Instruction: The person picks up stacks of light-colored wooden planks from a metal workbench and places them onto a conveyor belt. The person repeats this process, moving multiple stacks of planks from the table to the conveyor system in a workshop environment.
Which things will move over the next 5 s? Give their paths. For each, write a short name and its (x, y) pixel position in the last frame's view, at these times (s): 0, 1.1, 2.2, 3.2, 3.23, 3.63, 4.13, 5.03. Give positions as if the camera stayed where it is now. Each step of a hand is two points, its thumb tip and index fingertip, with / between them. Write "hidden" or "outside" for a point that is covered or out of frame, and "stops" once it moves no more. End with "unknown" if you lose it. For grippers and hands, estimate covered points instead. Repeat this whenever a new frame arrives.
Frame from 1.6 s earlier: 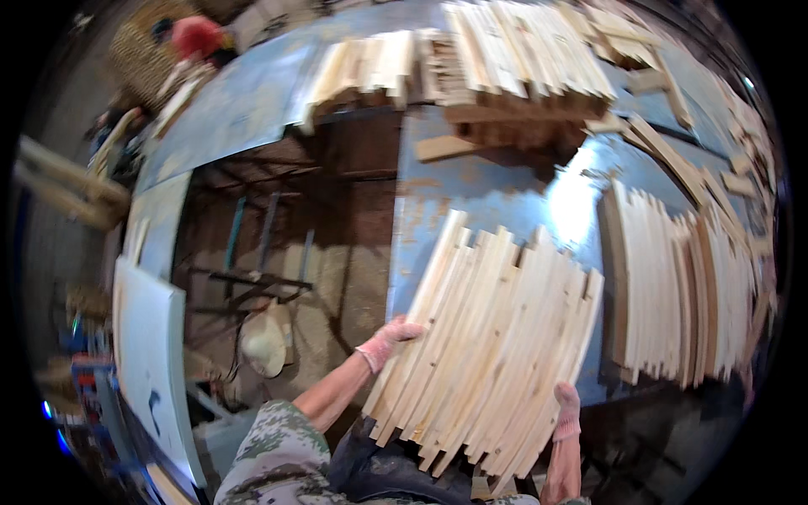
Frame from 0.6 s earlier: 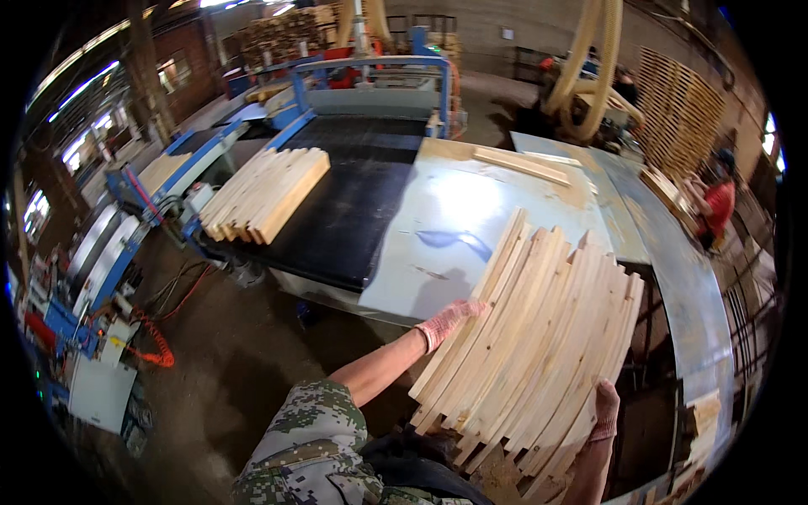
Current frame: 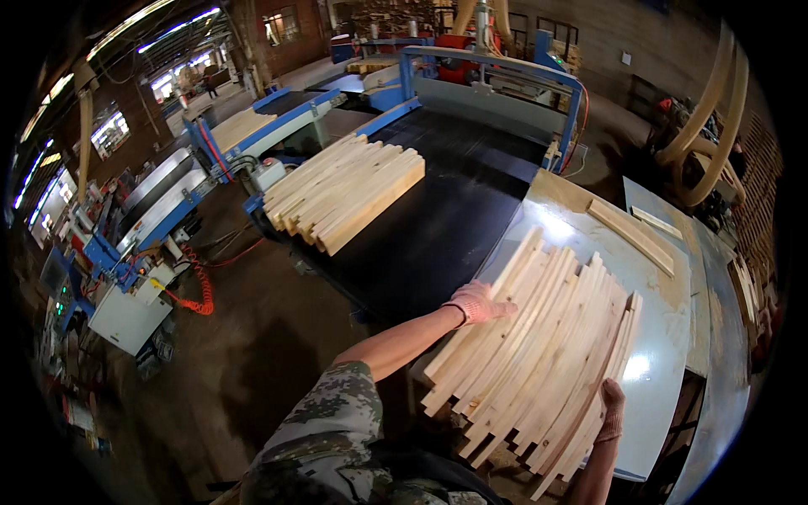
large stack of pale wooden slats: (537, 353) (442, 248) (421, 248) (437, 249) (436, 248) (435, 252) (437, 261) (427, 244)
stack of pale wooden slats: (343, 189) (343, 189) (339, 188) (353, 188) (355, 185) (361, 182) (361, 182) (344, 189)
left hand: (514, 308)/(485, 282) (401, 235)/(387, 208) (289, 208)/(286, 206) (301, 175)/(299, 176) (314, 174)/(312, 175) (486, 238)/(487, 239) (487, 250)/(485, 246) (312, 179)/(310, 175)
right hand: (608, 383)/(602, 382) (479, 270)/(488, 292) (516, 269)/(530, 267) (485, 255)/(497, 269) (483, 254)/(496, 268) (474, 268)/(493, 267) (471, 268)/(492, 270) (497, 287)/(508, 280)

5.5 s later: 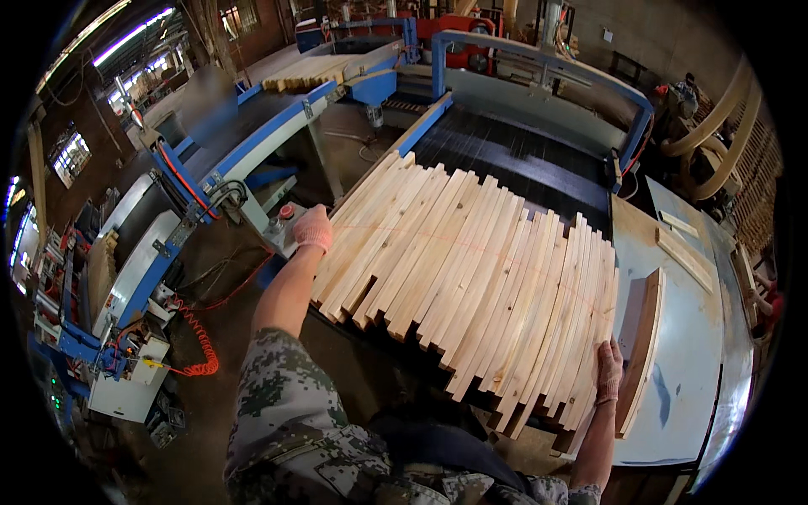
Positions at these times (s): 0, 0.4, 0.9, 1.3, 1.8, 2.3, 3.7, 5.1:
stack of pale wooden slats: (394, 242) (374, 249) (374, 249) (374, 249) (374, 249) (374, 249) hidden hidden
small bundle of wooden slats: (641, 351) (641, 351) (641, 351) (641, 351) (641, 351) (641, 351) (641, 351) (385, 329)
left hand: (325, 217)/(318, 215) (266, 254)/(269, 256) (290, 258)/(285, 260) (293, 225)/(276, 212) (307, 248)/(296, 234) (317, 449)/(339, 452) (349, 458)/(359, 463) (367, 356)/(366, 323)
right hand: (606, 342)/(608, 329) (608, 345)/(608, 331) (610, 341)/(607, 330) (615, 337)/(611, 327) (619, 353)/(609, 343) (540, 447)/(542, 433) (522, 451)/(533, 440) (356, 462)/(370, 435)

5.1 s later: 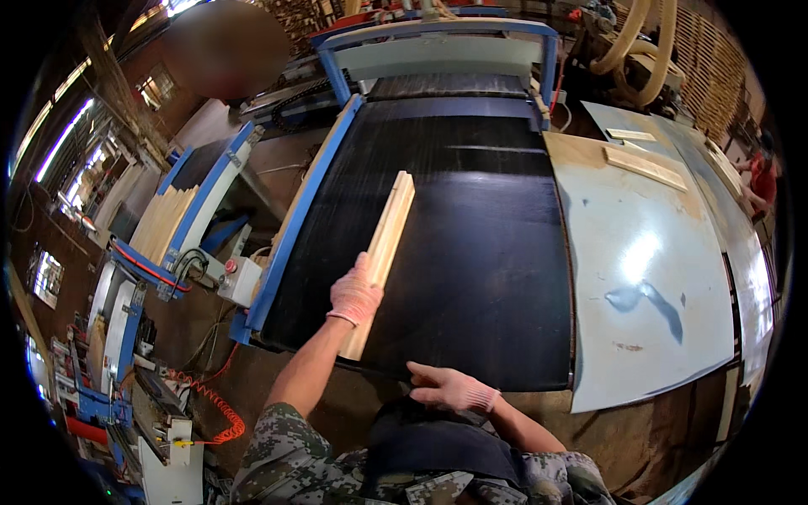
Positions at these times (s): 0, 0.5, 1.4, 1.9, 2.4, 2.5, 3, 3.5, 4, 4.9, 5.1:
small bundle of wooden slats: (381, 259) (280, 257) hidden hidden hidden hidden hidden hidden hidden hidden hidden
left hand: (376, 287)/(361, 255) (282, 269)/(274, 254) (595, 442)/(600, 428) (645, 420)/(641, 409) (713, 413)/(710, 408) (709, 405)/(704, 400) (744, 368)/(742, 358) (751, 369)/(750, 355) (755, 359)/(750, 357) (749, 370)/(748, 352) (749, 368)/(749, 353)
right hand: (420, 394)/(418, 364) (430, 419)/(442, 406) outside (546, 502)/(543, 503) (670, 453)/(662, 457) (689, 440)/(682, 445) unknown

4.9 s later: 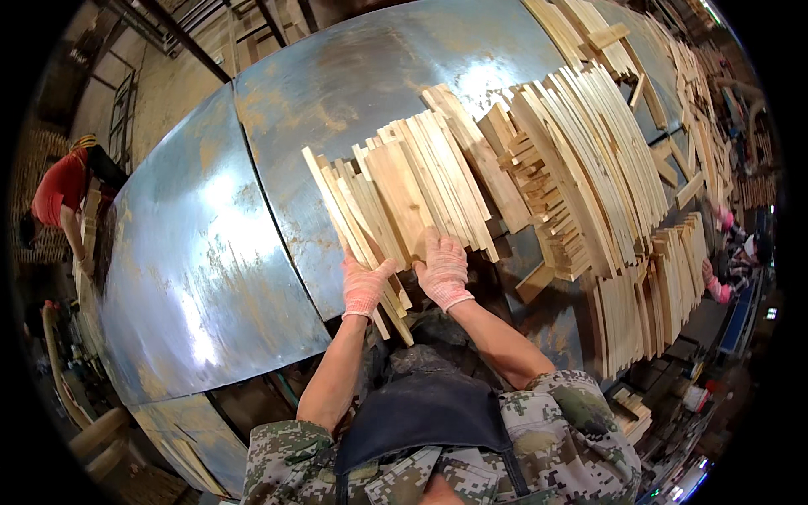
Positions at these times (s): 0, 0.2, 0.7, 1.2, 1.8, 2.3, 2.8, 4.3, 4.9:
stack of mixed-width wooden planks: (401, 208) (401, 204) (399, 206) (404, 209) (411, 209) (411, 205) (392, 212) (423, 198) (423, 198)
short wide wooden plank: hidden hidden hidden hidden (377, 236) (363, 224) (482, 177) (521, 218) (498, 227)
left hand: (394, 263)/(347, 242) (391, 263)/(348, 242) (391, 263)/(349, 244) (364, 253)/(356, 242) (375, 259)/(371, 248) (383, 270)/(380, 258) (359, 266)/(346, 250) (506, 234)/(496, 209) (475, 227)/(471, 221)
right hand: (422, 260)/(436, 224) (409, 269)/(419, 228) (432, 256)/(447, 226) (407, 275)/(410, 253) (411, 274)/(419, 242) (388, 269)/(397, 251) (510, 259)/(519, 231) (497, 245)/(503, 222) (528, 295)/(524, 289)

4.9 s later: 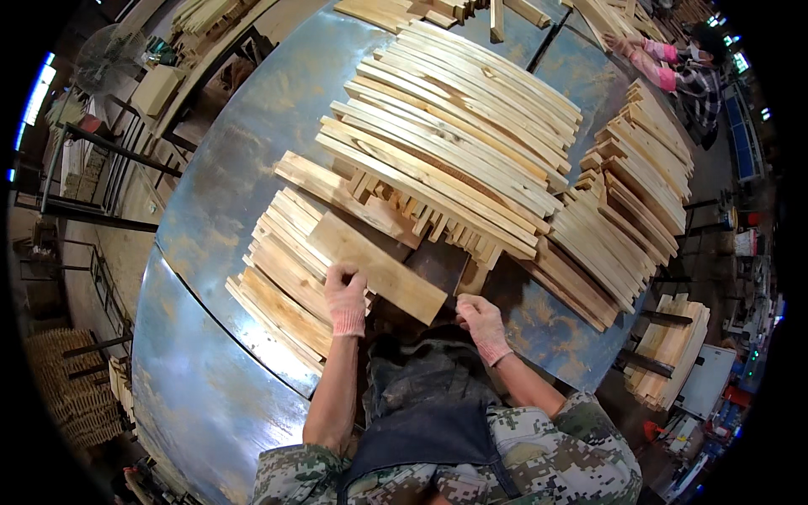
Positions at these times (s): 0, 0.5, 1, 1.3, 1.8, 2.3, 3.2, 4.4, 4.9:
stack of mixed-width wooden planks: (290, 284) (290, 284) (290, 284) (290, 284) (290, 284) (302, 282) (304, 287) (409, 477) outside
short wide wooden plank: (376, 265) (412, 206) (428, 203) (401, 188) (401, 188) (401, 188) hidden hidden hidden
long wide wooden plank: (343, 198) (343, 198) (343, 198) (344, 197) (337, 206) (339, 207) (333, 214) (347, 471) outside
left hand: (364, 272)/(358, 269) (427, 230)/(404, 208) (434, 229)/(413, 206) (382, 272)/(372, 252) (292, 365)/(283, 360) (286, 337)/(278, 331) (292, 326)/(282, 320) (451, 504)/(454, 492) outside
right hand: (459, 302)/(458, 294) (470, 256)/(473, 221) (427, 315)/(427, 287) (419, 257)/(417, 229) (412, 255)/(413, 228) (367, 217)/(378, 206) (332, 210)/(344, 217) (361, 473)/(351, 462) outside

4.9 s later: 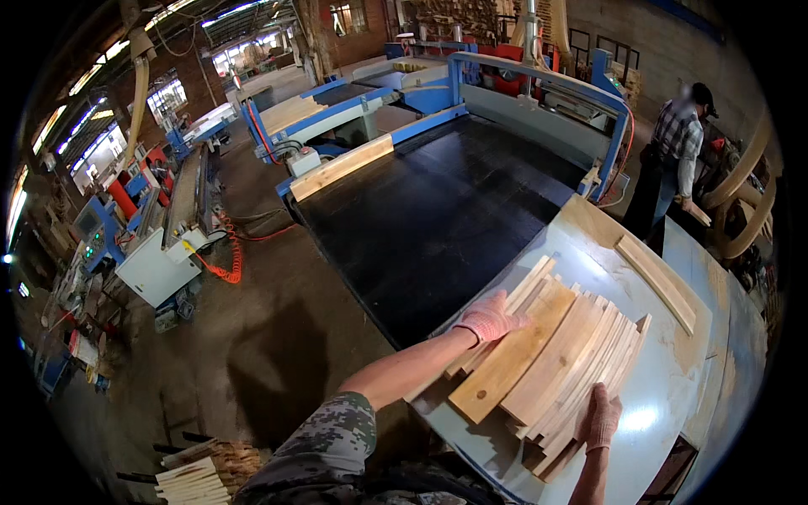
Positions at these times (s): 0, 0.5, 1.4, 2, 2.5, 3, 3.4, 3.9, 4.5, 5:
stack of mixed-width wooden planks: (549, 360) (459, 257) (390, 195) (388, 186) (400, 191) (404, 194) (404, 194) (404, 194) hidden hidden
long wide wooden plank: (612, 385) (496, 266) (412, 189) (403, 182) (403, 182) (403, 182) hidden hidden hidden hidden
few wide yellowish planks: hidden hidden (354, 153) (349, 148) (351, 139) (420, 188) (414, 194) (392, 206) hidden hidden
left hand: (527, 318)/(501, 291) (426, 227)/(416, 203) (369, 172)/(363, 155) (342, 175)/(338, 164) (343, 174)/(352, 164) (316, 175)/(337, 182) (315, 222)/(335, 232) (317, 307)/(331, 322) (322, 489)/(332, 494) outside
right hand: (601, 388)/(602, 386) (480, 275)/(497, 272) (400, 200)/(423, 203) (351, 177)/(376, 167) (347, 157)/(367, 170) (426, 193)/(449, 199) (422, 202)/(441, 210) (344, 314)/(351, 311) (313, 495)/(309, 489) outside

